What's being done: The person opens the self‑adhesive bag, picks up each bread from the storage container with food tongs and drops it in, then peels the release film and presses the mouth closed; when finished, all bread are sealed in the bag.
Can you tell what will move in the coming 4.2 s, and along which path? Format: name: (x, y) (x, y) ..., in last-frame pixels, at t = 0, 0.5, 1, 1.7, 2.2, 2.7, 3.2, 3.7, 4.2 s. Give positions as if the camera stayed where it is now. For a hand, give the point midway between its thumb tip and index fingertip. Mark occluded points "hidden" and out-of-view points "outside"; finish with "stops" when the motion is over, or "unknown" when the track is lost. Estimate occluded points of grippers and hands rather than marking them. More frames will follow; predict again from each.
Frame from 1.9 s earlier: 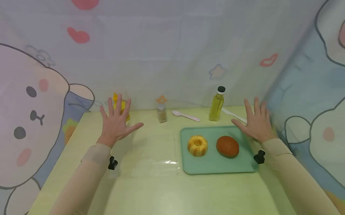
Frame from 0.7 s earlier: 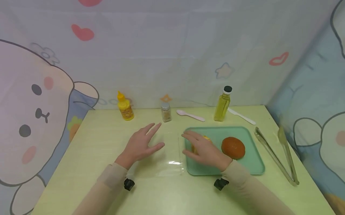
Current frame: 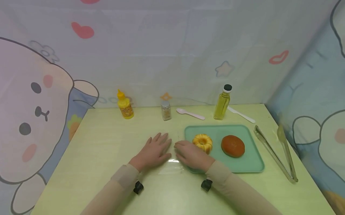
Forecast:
left hand: (170, 144) (170, 146) (169, 144) (164, 138) (161, 137) (163, 137) stops
right hand: (174, 149) (176, 152) (175, 151) (173, 154) (173, 151) (185, 140) (217, 135) (250, 135) (271, 142)

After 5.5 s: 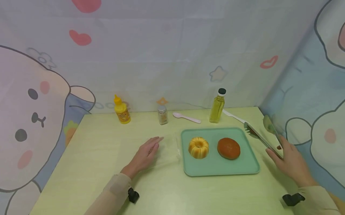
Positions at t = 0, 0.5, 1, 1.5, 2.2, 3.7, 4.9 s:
metal food tongs: (270, 142) (259, 140) (251, 147) (251, 154) (250, 155) (216, 142) (193, 147)
round brown bun: (229, 148) (229, 148) (229, 148) (229, 148) (229, 148) (193, 136) (172, 148)
right hand: (265, 140) (256, 139) (247, 146) (247, 153) (246, 155) (214, 141) (191, 146)

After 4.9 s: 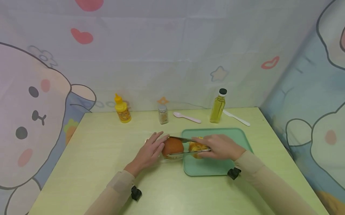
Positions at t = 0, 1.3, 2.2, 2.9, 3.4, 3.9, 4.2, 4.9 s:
metal food tongs: (194, 146) (176, 148) (170, 147) (168, 147) (171, 144) (177, 146) (175, 145) (171, 146)
round brown bun: (172, 148) (159, 145) (148, 149) (146, 148) (149, 147) (151, 148) (149, 149) (144, 150)
left hand: (166, 138) (170, 140) (171, 140) (172, 140) (168, 135) (163, 132) (165, 134) (168, 135)
right hand: (191, 145) (173, 146) (170, 149) (170, 154) (168, 146) (174, 146) (172, 146) (169, 149)

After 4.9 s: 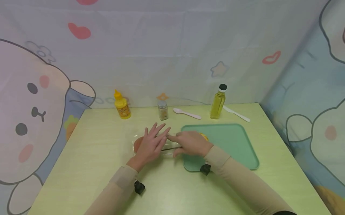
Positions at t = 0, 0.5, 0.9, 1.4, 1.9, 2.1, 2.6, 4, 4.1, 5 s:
metal food tongs: (170, 143) (172, 143) (171, 144) (179, 140) (191, 135) (194, 137) (205, 137) (222, 147) (222, 147) (218, 133)
round brown bun: (144, 146) (144, 148) (145, 148) (148, 145) (154, 144) stops
yellow fluted ring-shaped bread: (199, 143) (199, 143) (199, 143) (199, 143) (199, 143) (199, 143) (199, 143) (198, 144) (199, 143) (193, 127)
left hand: (167, 132) (167, 134) (167, 133) (162, 128) (162, 126) (161, 126) (161, 128) stops
right hand: (169, 146) (171, 146) (170, 145) (178, 140) (190, 135) (193, 137) (204, 138) (219, 147) (220, 147) (216, 134)

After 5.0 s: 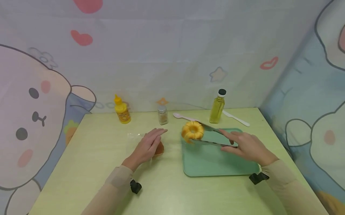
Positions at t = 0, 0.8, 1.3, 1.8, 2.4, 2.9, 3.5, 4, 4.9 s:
metal food tongs: (218, 137) (206, 145) (203, 144) (199, 147) (196, 148) (193, 148) (194, 147) (208, 143) (241, 137)
yellow fluted ring-shaped bread: (192, 131) (182, 142) (179, 142) (176, 145) (173, 148) (170, 148) stops
right hand: (216, 138) (206, 144) (202, 144) (198, 146) (194, 147) (191, 147) (193, 146) (205, 142) (237, 139)

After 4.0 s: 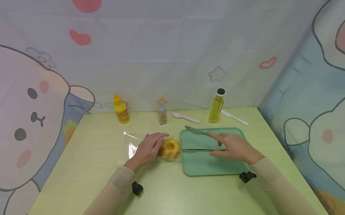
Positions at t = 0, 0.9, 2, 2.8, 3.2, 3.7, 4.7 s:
metal food tongs: (208, 142) (240, 136) (269, 149) (269, 150) stops
left hand: (165, 135) (164, 136) (166, 131) (171, 126) (174, 128) (175, 129) (179, 133)
right hand: (204, 141) (236, 138) (263, 146) (260, 146) (235, 141) (194, 152) (173, 154)

